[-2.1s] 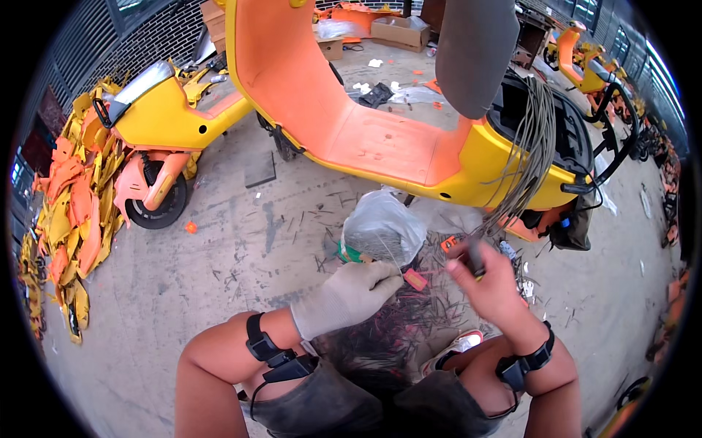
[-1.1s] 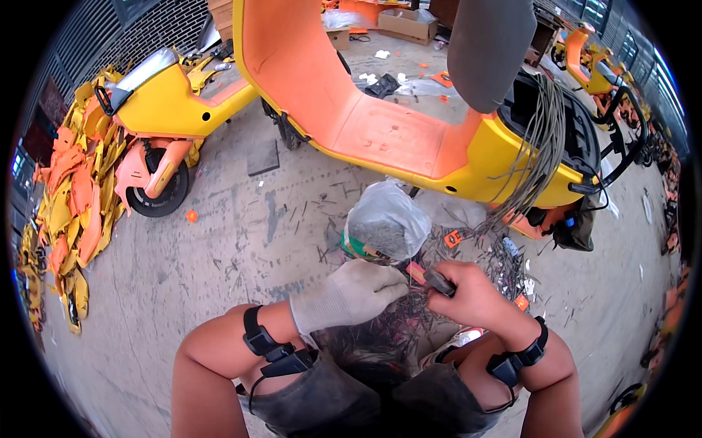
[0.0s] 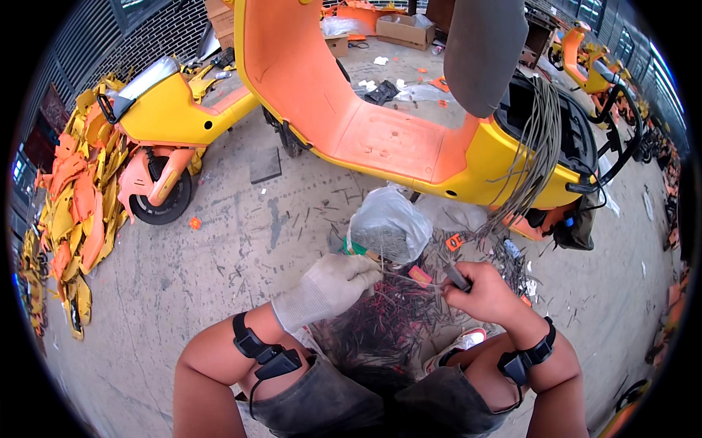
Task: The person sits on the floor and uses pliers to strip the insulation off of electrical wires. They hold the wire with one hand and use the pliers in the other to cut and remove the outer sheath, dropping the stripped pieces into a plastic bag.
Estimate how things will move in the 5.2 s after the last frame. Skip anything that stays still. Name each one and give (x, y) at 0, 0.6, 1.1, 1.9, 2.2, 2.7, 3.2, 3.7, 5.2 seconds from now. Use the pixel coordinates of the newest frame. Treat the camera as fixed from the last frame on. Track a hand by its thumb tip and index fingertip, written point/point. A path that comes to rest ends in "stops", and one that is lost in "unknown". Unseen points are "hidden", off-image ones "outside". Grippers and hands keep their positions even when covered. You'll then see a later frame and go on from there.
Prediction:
green and yellow pliers: (458, 279) (459, 273) (449, 272) (425, 276) (429, 283) (484, 269) (486, 283) (483, 267) (490, 266)
thin grey wire piece: (408, 278) (385, 262) (407, 264) (404, 270) (406, 276) (430, 278) (413, 295) (410, 282) (416, 273)
left hand: (374, 273)/(373, 274) (372, 252)/(374, 249) (395, 255)/(396, 263) (406, 285)/(403, 284) (407, 298)/(399, 293) (399, 293)/(400, 291) (372, 307)/(373, 298) (363, 300)/(360, 290) (380, 281)/(377, 271)
right hand: (446, 291)/(454, 288) (435, 288)/(435, 283) (435, 277)/(427, 257) (415, 281)/(423, 271) (416, 291)/(431, 291) (460, 272)/(470, 270) (457, 284)/(462, 282) (456, 268)/(470, 280) (466, 267)/(477, 278)

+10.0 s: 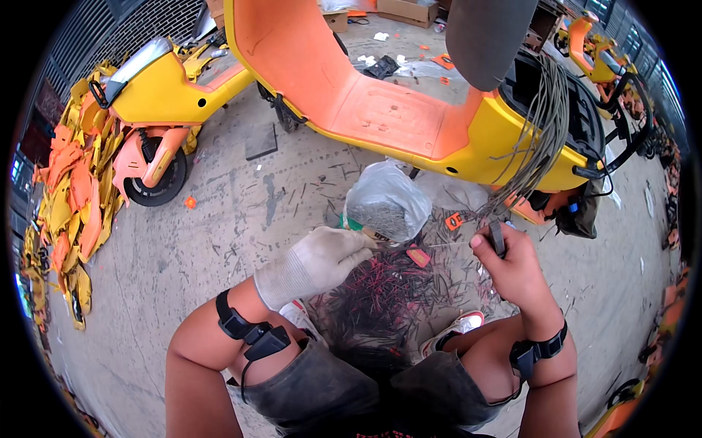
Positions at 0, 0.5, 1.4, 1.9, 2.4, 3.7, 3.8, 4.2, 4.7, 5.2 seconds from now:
green and yellow pliers: (497, 240) (494, 240) (490, 244) (487, 247) (486, 247) (479, 244) (483, 241) (459, 267) (432, 270) (432, 272)
left hand: (370, 262)/(367, 249) (368, 252)/(368, 245) (369, 260)/(367, 250) (370, 262)/(367, 253) (372, 263)/(368, 254) (375, 259)/(367, 254) (372, 250)/(365, 244) (385, 227)/(383, 230) (402, 251)/(394, 250) (413, 274)/(401, 269)
right hand: (472, 241)/(483, 251) (471, 243)/(480, 252) (468, 244)/(480, 251) (464, 248)/(482, 254) (464, 249)/(481, 255) (457, 248)/(464, 256) (460, 240)/(466, 252) (439, 238)/(437, 248) (411, 283)/(404, 259) (408, 283)/(405, 264)

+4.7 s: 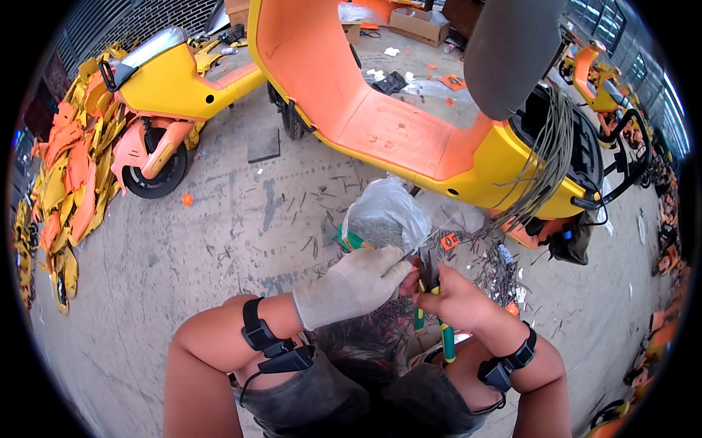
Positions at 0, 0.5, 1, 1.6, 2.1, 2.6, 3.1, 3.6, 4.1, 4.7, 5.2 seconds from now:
green and yellow pliers: (432, 288) (433, 290) (431, 291) (431, 290) (429, 289) (426, 294) (424, 291) (424, 299) (429, 307) (422, 293) (427, 301)
thin grey wire piece: (417, 268) (432, 264) (419, 278) (419, 278) (418, 279) (433, 280) (422, 290) (418, 300) (420, 310) (418, 294) (420, 302)
left hand: (407, 268)/(398, 267) (416, 291)/(404, 286) (416, 295)/(405, 290) (415, 296)/(405, 291) (414, 299)/(399, 291) (407, 308)/(397, 301) (414, 307)/(399, 300) (414, 314)/(401, 308) (413, 323)/(407, 314) (417, 307)/(402, 301) (416, 315)/(404, 310)
right hand: (412, 299)/(406, 276) (409, 299)/(406, 280) (410, 301)/(405, 274) (409, 301)/(404, 276) (408, 300)/(406, 272) (413, 309)/(413, 288) (413, 305)/(410, 277) (407, 324)/(404, 305) (409, 332)/(400, 315) (403, 316)/(403, 295) (405, 326)/(403, 308)

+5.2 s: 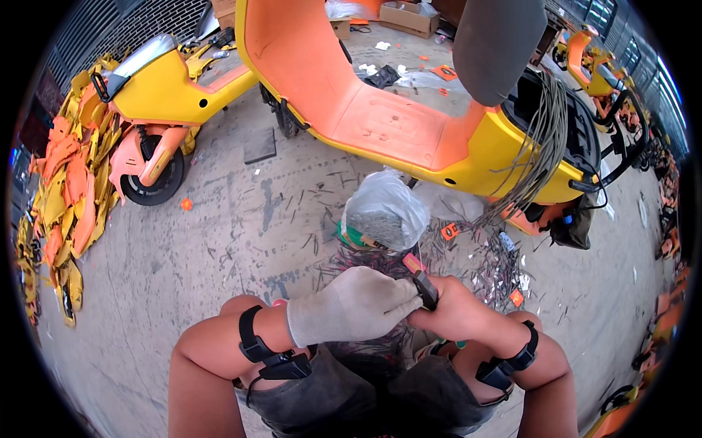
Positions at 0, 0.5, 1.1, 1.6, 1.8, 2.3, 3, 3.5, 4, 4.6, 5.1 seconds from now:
green and yellow pliers: (427, 291) (425, 287) (427, 286) (428, 283) (431, 280) (445, 274) (447, 274) (433, 299) (430, 284) (450, 280) (467, 273)
thin grey wire piece: (420, 293) (416, 285) (418, 283) (418, 278) (418, 272) (424, 264) (427, 272) (418, 303) (410, 283) hidden hidden
left hand: (415, 306)/(403, 302) (404, 305)/(405, 293) (410, 302)/(405, 292) (412, 294)/(410, 285) (408, 287)/(407, 278) (407, 282)/(400, 275) (414, 290)/(410, 284) (397, 243)/(393, 248) (408, 289)/(407, 280) (388, 234)/(379, 232) (395, 194)/(384, 196)
right hand: (406, 318)/(403, 300) (403, 313)/(403, 287) (403, 311)/(396, 270) (405, 305)/(398, 252) (405, 302)/(399, 254) (416, 276)/(407, 256) (419, 280)/(420, 286) (405, 316)/(405, 312) (402, 301)/(402, 298) (422, 265)/(424, 263) (448, 250)/(449, 247)

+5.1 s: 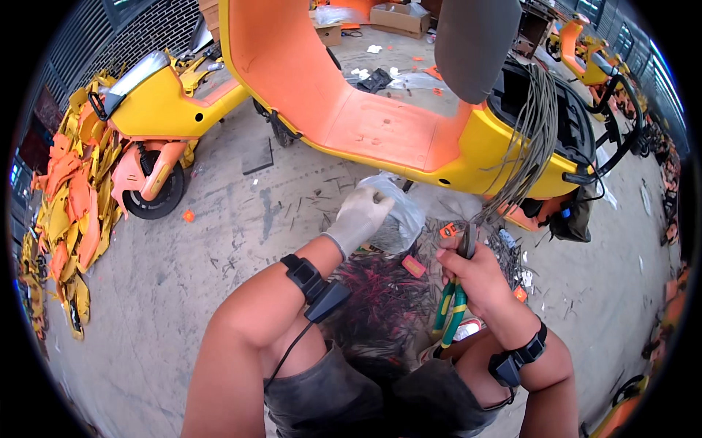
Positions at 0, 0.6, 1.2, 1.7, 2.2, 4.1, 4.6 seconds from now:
green and yellow pliers: (460, 274) (457, 245) (440, 232) (432, 247) (440, 246) (415, 262) (414, 262)
left hand: (387, 198)/(378, 200) (429, 254)/(435, 261) (387, 222)/(388, 216) (400, 255)/(399, 228) (408, 262)/(412, 233) (403, 266)/(399, 253) (401, 269)/(398, 257)
right hand: (438, 252)/(440, 249) (472, 202)/(457, 200) (428, 255)/(419, 209) (407, 254)/(405, 249) (411, 253)/(419, 252) (403, 276)/(408, 249) (397, 279)/(406, 262)

